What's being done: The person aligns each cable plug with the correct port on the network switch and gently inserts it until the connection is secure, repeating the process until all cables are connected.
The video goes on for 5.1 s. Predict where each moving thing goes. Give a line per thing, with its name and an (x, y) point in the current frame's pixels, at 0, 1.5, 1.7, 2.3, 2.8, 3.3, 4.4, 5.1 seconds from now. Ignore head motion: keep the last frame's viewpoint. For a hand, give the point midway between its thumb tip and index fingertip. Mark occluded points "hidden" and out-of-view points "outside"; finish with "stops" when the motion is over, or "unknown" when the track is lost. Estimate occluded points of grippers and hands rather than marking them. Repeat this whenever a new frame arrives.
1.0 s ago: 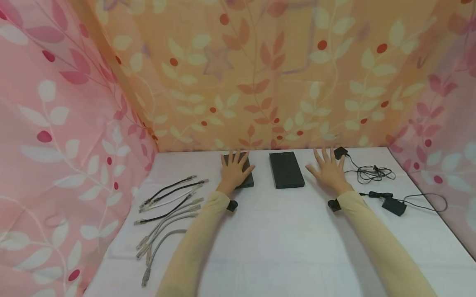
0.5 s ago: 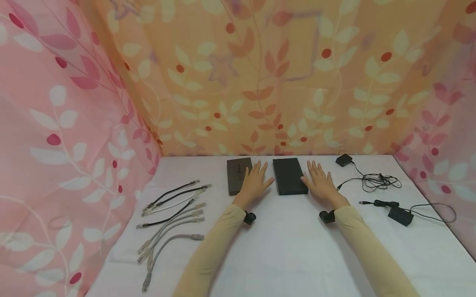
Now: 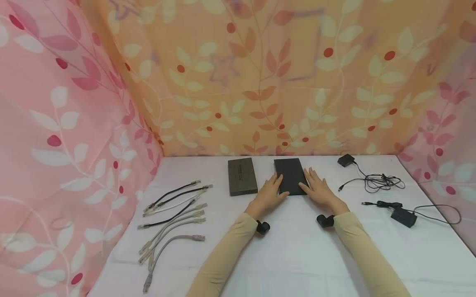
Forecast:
black network switch: (291, 177) (288, 183) (287, 184) (284, 187) (283, 188) stops
left hand: (285, 184) (284, 195) (283, 196) (285, 199) unknown
right hand: (303, 177) (298, 190) (297, 192) (291, 198) unknown

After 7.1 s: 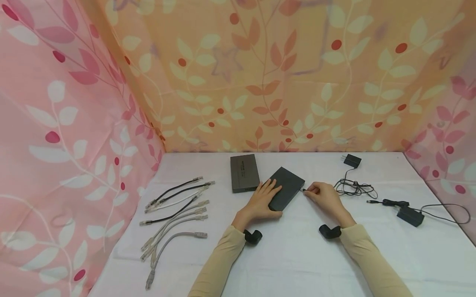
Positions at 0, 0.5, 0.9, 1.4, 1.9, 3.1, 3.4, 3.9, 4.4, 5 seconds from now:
black network switch: (284, 188) (284, 188) (284, 188) (284, 188) (282, 189) (287, 187) (289, 187) (292, 188) (297, 189) (301, 191)
right hand: (307, 194) (305, 193) (304, 191) (304, 192) (303, 186) (289, 193) unknown

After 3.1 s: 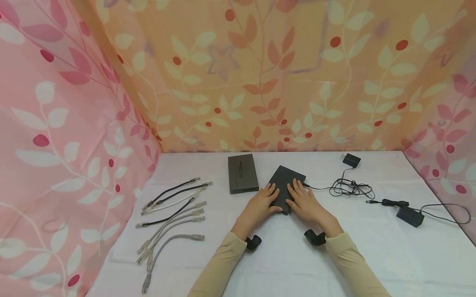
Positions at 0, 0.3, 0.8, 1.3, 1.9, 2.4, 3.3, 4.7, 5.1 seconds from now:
black network switch: (285, 188) (287, 188) (291, 189) (295, 190) (299, 192) (298, 192) (297, 192) (291, 192) (287, 188)
left hand: (280, 200) (285, 201) (294, 208) unknown

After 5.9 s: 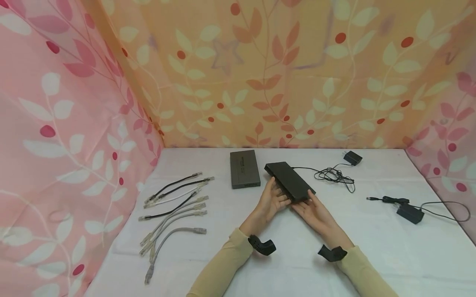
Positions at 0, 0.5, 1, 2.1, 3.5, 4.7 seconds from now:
gray ethernet cable: (164, 239) (164, 239) (164, 239) (164, 239) (200, 227) (215, 244)
left hand: (274, 180) (273, 180) (271, 179) (223, 220) (203, 230) (244, 214)

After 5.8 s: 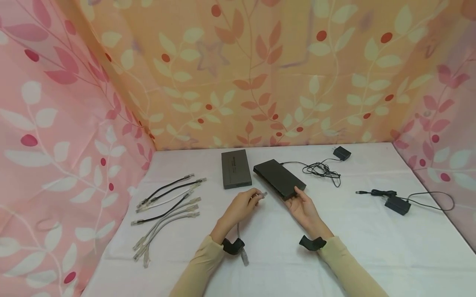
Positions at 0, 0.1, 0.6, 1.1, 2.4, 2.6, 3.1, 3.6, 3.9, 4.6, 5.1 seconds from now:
gray ethernet cable: (239, 227) (240, 226) (249, 224) (254, 226) (249, 212) (247, 214) (251, 214) (252, 214) (256, 212) stops
left hand: (261, 198) (262, 195) (262, 192) (268, 198) (277, 197) (275, 198) (280, 195) (281, 196) (283, 196) (268, 198) (242, 197)

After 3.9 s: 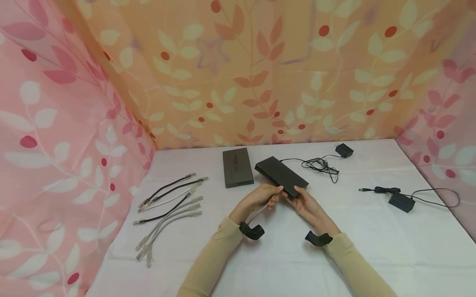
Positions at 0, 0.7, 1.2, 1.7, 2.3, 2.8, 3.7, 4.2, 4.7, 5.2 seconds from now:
gray ethernet cable: (163, 223) (163, 223) (163, 223) (163, 223) (163, 223) (163, 223) (166, 224) (174, 217) (187, 219) (209, 215)
left hand: (285, 194) (270, 197) (244, 196) (222, 204) (199, 214) (195, 216) (193, 206) (206, 200) (222, 198) (242, 199)

